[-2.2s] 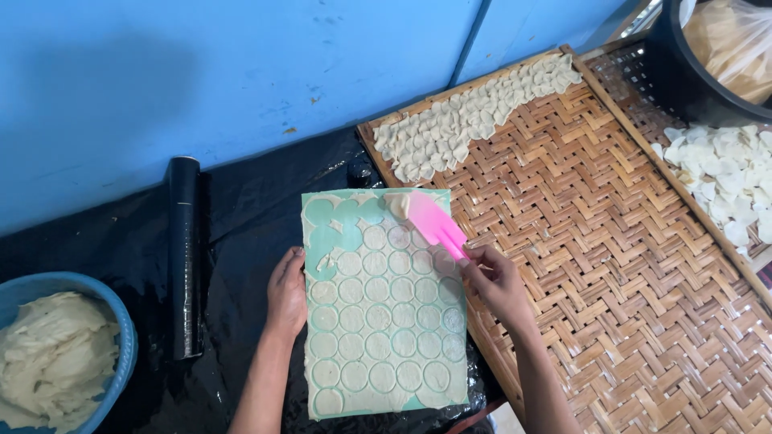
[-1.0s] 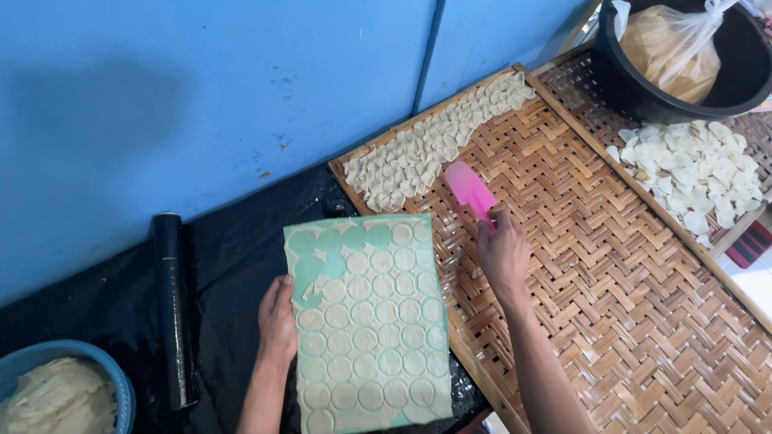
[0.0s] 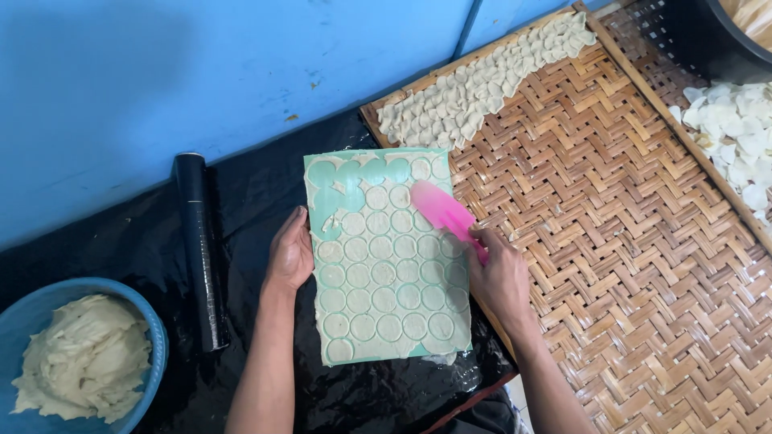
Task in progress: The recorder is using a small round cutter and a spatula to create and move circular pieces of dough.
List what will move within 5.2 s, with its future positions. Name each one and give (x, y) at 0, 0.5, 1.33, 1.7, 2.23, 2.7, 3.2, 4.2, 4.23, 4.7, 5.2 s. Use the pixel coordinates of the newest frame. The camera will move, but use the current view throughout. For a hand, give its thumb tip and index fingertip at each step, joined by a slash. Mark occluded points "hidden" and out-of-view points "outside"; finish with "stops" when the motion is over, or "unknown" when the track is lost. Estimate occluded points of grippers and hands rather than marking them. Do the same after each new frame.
pink spatula: (449, 213) (432, 214) (514, 136) (529, 134) (424, 212) (423, 212) (426, 213) (428, 201) (436, 197) (535, 118) (541, 116)
round dough piece: (401, 197) (393, 197) (497, 111) (497, 108) hidden hidden hidden hidden hidden hidden hidden
round dough piece: (378, 198) (378, 198) (378, 198) (378, 198) (378, 198) (378, 198) (378, 198) (393, 183) (403, 177) (516, 93) (510, 87)
right hand: (467, 247)/(472, 235) (458, 245)/(458, 239) (522, 165)/(529, 166) (535, 165)/(544, 166) (447, 243)/(453, 234) (447, 243)/(453, 234) (448, 243)/(455, 235) (456, 235)/(453, 229) (464, 231)/(461, 225) (543, 149)/(549, 149) (548, 145)/(556, 142)

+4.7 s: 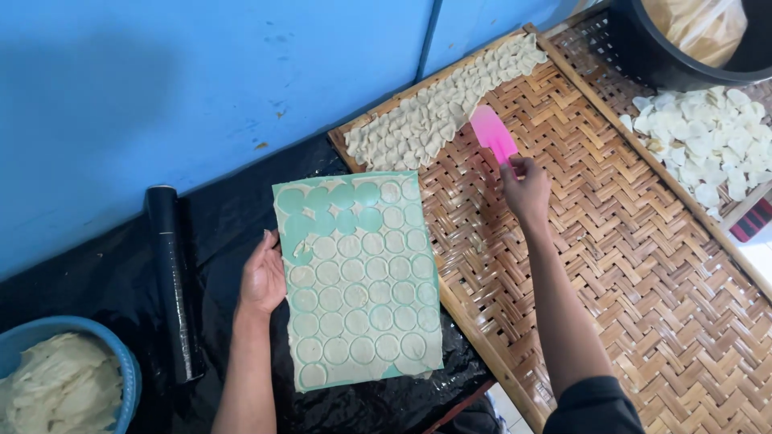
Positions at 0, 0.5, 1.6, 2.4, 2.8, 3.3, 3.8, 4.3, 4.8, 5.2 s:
pink spatula: (496, 135) (501, 133) (423, 213) (503, 137) (500, 127) (462, 155) (435, 232) (429, 234) (449, 207) (504, 130)
round dough piece: (391, 192) (391, 192) (391, 192) (480, 116) (478, 105) hidden hidden hidden hidden hidden
round dough piece: (393, 217) (393, 217) (393, 217) (393, 217) (393, 217) (393, 217) (393, 217) (393, 217) (427, 185) (485, 108)
left hand: (267, 232)/(290, 224) (266, 232)/(290, 225) (265, 235)/(290, 226) (267, 232)/(293, 223) (266, 233)/(291, 225) (265, 234)/(290, 224) (262, 236)/(288, 226) (265, 237)/(288, 230) (281, 240)/(296, 231) (295, 237)/(306, 231)
right hand: (506, 163)/(512, 162) (510, 159)/(517, 156) (440, 241)/(445, 236) (511, 167)/(517, 166) (506, 149)/(514, 150) (479, 190)/(485, 188) (453, 264)/(460, 257) (449, 263)/(455, 254) (472, 247)/(470, 243) (512, 161)/(517, 161)

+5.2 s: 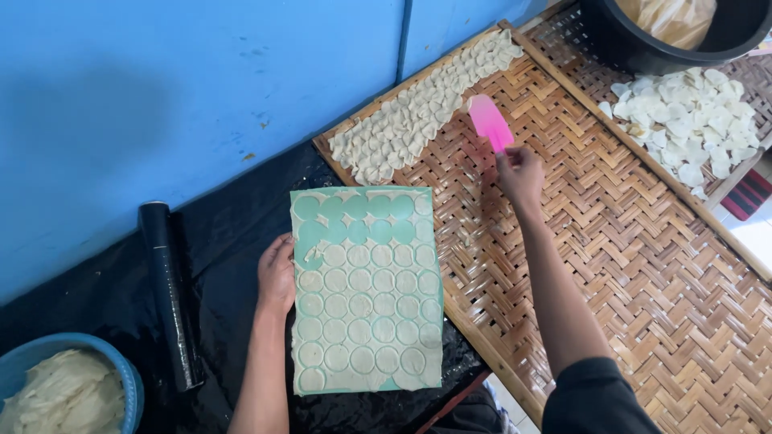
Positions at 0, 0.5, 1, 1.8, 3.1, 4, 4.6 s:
pink spatula: (491, 124) (492, 118) (489, 144) (425, 266) (459, 160) (410, 264) (401, 258)
round dough piece: (381, 256) (381, 256) (381, 256) (381, 256) (434, 141) hidden hidden
left hand: (291, 240)/(301, 235) (293, 246)/(303, 239) (293, 244)/(300, 239) (283, 249)/(291, 243) stops
right hand: (501, 154)/(506, 153) (499, 139)/(507, 138) (501, 171)/(508, 168) (448, 296)/(455, 286) (473, 188)/(480, 186) (442, 292)/(447, 280) (428, 286)/(433, 277)

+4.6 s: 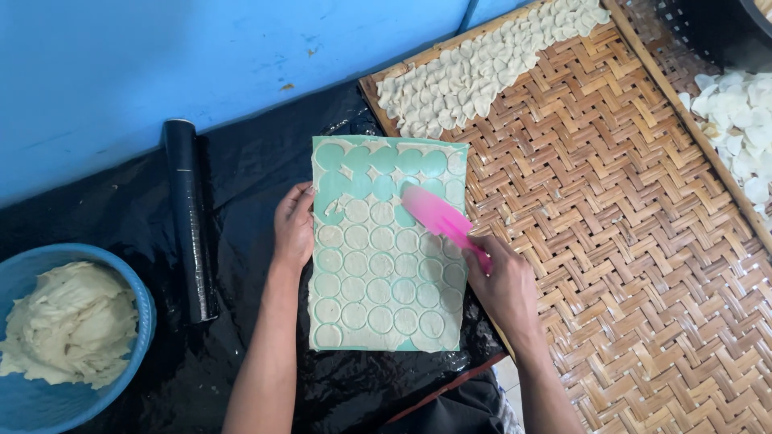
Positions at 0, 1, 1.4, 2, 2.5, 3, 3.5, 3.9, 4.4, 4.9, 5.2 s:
pink spatula: (440, 218) (423, 221) (423, 222) (519, 137) (515, 139) (489, 185) (342, 233) (333, 229) (339, 231) (339, 242) (331, 232)
green mat with cut dough sheet: (388, 242) (387, 243) (390, 243) (392, 246) (391, 246) (371, 256) (330, 255) (331, 254) (323, 253) stops
round dough piece: (382, 213) (382, 213) (388, 206) (497, 111) (489, 112) hidden hidden hidden hidden hidden hidden
left hand: (310, 190)/(319, 186) (310, 191)/(320, 187) (312, 191)/(321, 187) (316, 191)/(325, 186) (314, 191)/(323, 186) (286, 216)/(292, 211) (228, 234)/(232, 228) stops
right hand: (464, 252)/(470, 243) (448, 249)/(455, 240) (454, 256)/(452, 250) (531, 170)/(535, 169) (525, 173)/(534, 172) (508, 225)/(516, 217) (380, 260)/(383, 246) (371, 253)/(372, 240) (377, 257)/(383, 245) (375, 264)/(383, 254) (367, 256)/(372, 243)

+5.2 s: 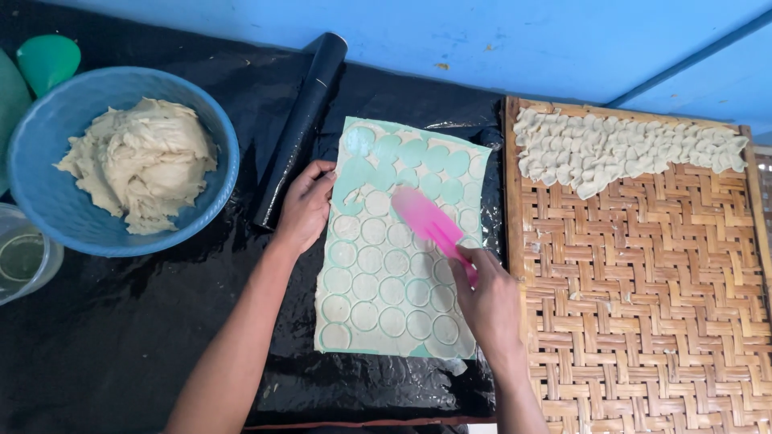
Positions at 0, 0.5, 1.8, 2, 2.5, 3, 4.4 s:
pink spatula: (431, 223) (416, 220) (563, 212) (568, 215) (491, 222) (410, 241) (396, 236)
round dough piece: (376, 204) (377, 203) (536, 178) (529, 181) stops
left hand: (333, 174)/(340, 171) (331, 175)/(340, 171) (337, 179)/(341, 173) (335, 179)/(341, 173) (343, 168)/(348, 164) (346, 165)/(353, 161) (354, 178)/(356, 160)
right hand: (453, 261)/(461, 252) (440, 258)/(448, 249) (567, 247)/(571, 247) (572, 249)/(581, 250) (512, 269)/(520, 261) (437, 281)/(444, 272) (423, 275)/(431, 266)

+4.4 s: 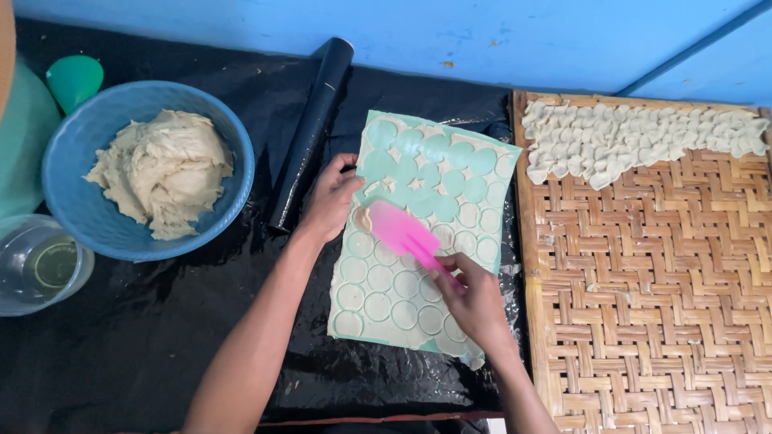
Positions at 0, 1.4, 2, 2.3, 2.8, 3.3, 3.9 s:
pink spatula: (407, 234) (588, 215) (488, 230) (463, 223) (471, 211) (465, 228) (450, 222)
green mat with cut dough sheet: (425, 235) (436, 230) (436, 206) stops
round dough piece: (364, 218) (556, 181) stops
round dough piece: (398, 227) (398, 227) (398, 227) (398, 227) (398, 227) (398, 227) (418, 203)
left hand: (363, 179)/(365, 161) (378, 173)/(385, 159) (373, 163)/(386, 143) stops
right hand: (434, 271)/(442, 262) (590, 251)/(598, 253) (507, 270)/(516, 264) (480, 265)/(490, 258) (485, 250)/(493, 244) (483, 267)/(492, 263) (473, 260)/(482, 253)

